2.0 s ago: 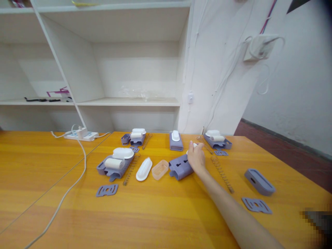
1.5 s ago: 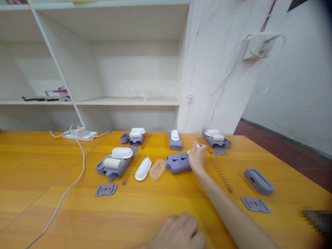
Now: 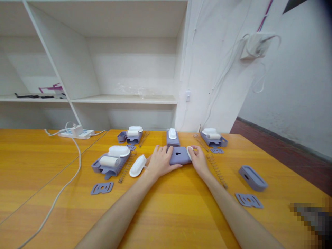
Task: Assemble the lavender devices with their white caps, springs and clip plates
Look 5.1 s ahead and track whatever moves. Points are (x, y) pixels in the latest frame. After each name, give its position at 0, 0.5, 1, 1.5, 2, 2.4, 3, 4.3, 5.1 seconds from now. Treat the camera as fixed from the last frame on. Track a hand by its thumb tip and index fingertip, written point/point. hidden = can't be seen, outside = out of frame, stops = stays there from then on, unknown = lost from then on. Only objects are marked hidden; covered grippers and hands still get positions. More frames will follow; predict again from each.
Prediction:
lavender device body: (177, 156) (177, 155) (176, 155) (175, 155) (174, 154) (173, 154) (173, 153) (174, 153) (170, 146)
white roller: (189, 153) (189, 154) (188, 153) (187, 154) (185, 151) (185, 154) (185, 153) (186, 151) (183, 142)
left hand: (182, 166)/(174, 149) (180, 167)/(174, 147) (179, 167)/(173, 147) (178, 166)/(173, 147) (176, 165)/(171, 146) (174, 165)/(171, 146) (175, 164)/(172, 144) (174, 164)/(172, 144) (173, 155)/(167, 140)
right hand: (189, 148)/(190, 148) (190, 147)/(188, 150) (191, 147)/(188, 149) (187, 148)/(185, 149) (183, 152)/(183, 148) (177, 165)/(181, 150) (177, 163)/(181, 147) (185, 150)/(182, 147) (193, 154)/(192, 149)

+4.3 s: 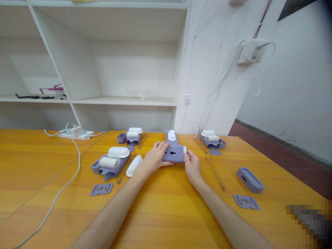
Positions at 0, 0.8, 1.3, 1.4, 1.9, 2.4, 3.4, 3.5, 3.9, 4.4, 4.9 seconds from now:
lavender device body: (173, 154) (169, 147) (162, 141) (162, 141) (162, 142) (164, 142) (172, 154) (172, 156) (172, 160) stops
white roller: (185, 152) (182, 144) (173, 135) (172, 135) (172, 135) (173, 136) (184, 155) (184, 156) hidden hidden hidden
translucent roller cover: hidden hidden (148, 167) (151, 165) (168, 162) (176, 156) (187, 158) (187, 159) (184, 158) (184, 159) (184, 156)
left hand: (174, 165)/(171, 145) (172, 156)/(167, 141) (164, 147)/(157, 136) (164, 147)/(157, 136) (166, 148)/(158, 137) (167, 150)/(159, 137) (172, 166)/(170, 147) (173, 168)/(171, 148) (174, 170)/(171, 151) stops
right hand: (184, 151)/(182, 149) (192, 156)/(190, 150) (156, 182)/(148, 170) (154, 178)/(153, 170) (164, 167)/(169, 167) (174, 157)/(181, 152) (187, 148)/(183, 150) (186, 148)/(182, 150) (183, 150)/(181, 149) (181, 150)/(180, 150) (176, 154)/(181, 148)

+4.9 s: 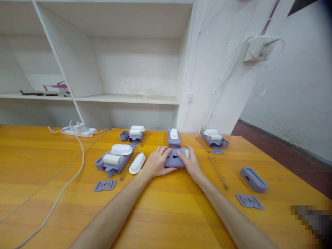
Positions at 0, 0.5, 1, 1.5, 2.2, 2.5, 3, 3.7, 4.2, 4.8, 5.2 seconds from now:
lavender device body: (175, 159) (175, 161) (176, 162) (175, 162) (173, 162) (173, 161) (178, 164) (179, 166) (175, 163) (173, 162) (172, 160)
white oval cap: (137, 163) (137, 163) (137, 163) (143, 159) (155, 152) (156, 146) (174, 158) (178, 157) (172, 154) stops
left hand: (177, 169)/(174, 150) (179, 171)/(175, 152) (178, 166)/(174, 154) (170, 154)/(165, 150) (160, 153)/(156, 152) (161, 147)/(157, 144) (176, 159)/(176, 156) (179, 161)/(182, 155) (173, 157)/(167, 147) (178, 164)/(168, 146) (177, 166)/(165, 149)
right hand: (180, 152)/(184, 146) (182, 152)/(185, 151) (184, 155)/(185, 151) (184, 156)/(183, 153) (184, 155)/(183, 153) (184, 156)/(183, 153) (184, 154)/(183, 154) (184, 154)/(182, 154) (180, 155)/(180, 152) (178, 157)/(178, 152) (177, 159)/(178, 151)

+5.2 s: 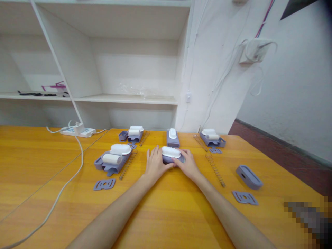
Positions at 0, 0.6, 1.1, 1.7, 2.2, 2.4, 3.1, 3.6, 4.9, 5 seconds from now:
lavender device body: (171, 159) (171, 158) (170, 158) (175, 172) (177, 171) (177, 171) (175, 166) (170, 161) stops
translucent roller cover: hidden hidden hidden (181, 153) (174, 152) (172, 152) (162, 151) (158, 152) (161, 146) (161, 146)
white oval cap: (171, 152) (172, 152) (171, 152) (176, 162) (177, 160) (178, 163) (172, 158) (166, 152) (171, 152) (171, 152)
metal coil spring: (215, 169) (215, 169) (215, 169) (215, 169) (215, 169) (215, 169) (203, 166) (194, 164) (219, 198) (213, 200)
lavender slotted clip plate: (245, 198) (245, 198) (245, 198) (245, 198) (245, 198) (245, 198) (245, 198) (245, 198) (245, 198) (237, 194)
left hand: (175, 164)/(163, 149) (173, 163)/(165, 150) (176, 162)/(165, 148) (172, 157)/(170, 156) (183, 177)/(183, 153) (184, 180)/(185, 155) (183, 171)/(178, 153) (177, 171)/(182, 156) (175, 172)/(178, 153) (172, 171)/(178, 152)
right hand: (175, 158)/(177, 150) (172, 162)/(176, 150) (177, 155)/(179, 147) (183, 155)/(180, 147) (182, 153)/(185, 147) (183, 153)/(185, 148) (202, 154)/(203, 151) (191, 149)/(187, 145) (212, 193)/(212, 183) (207, 193)/(207, 183)

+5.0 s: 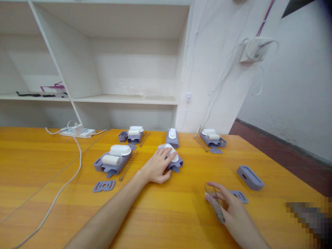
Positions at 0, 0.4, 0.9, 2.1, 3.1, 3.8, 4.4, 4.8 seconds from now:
translucent roller cover: (161, 147) (159, 148) (153, 156) (155, 156) stops
white oval cap: (171, 153) (172, 153) (171, 159) (170, 155) (170, 155) (161, 150) stops
metal coil spring: (215, 203) (196, 187) (197, 184) (206, 177) (203, 177) (223, 166) (219, 163) (212, 157)
lavender slotted clip plate: (239, 196) (211, 179) (204, 173) (195, 176) (195, 176) (193, 176) (189, 171) (185, 167)
left hand: (172, 173)/(178, 154) (178, 175)/(178, 154) (182, 178)/(176, 157) (183, 171)/(176, 154) (182, 170)/(176, 153) (196, 189)/(191, 182) (185, 176)/(186, 175) (184, 171)/(181, 170)
right hand: (208, 195)/(208, 185) (191, 182)/(190, 175) (190, 177)/(189, 171) (199, 170)/(200, 163) (196, 173)/(197, 166) (211, 165)/(206, 166) (207, 163)/(203, 165) (200, 156)/(200, 159)

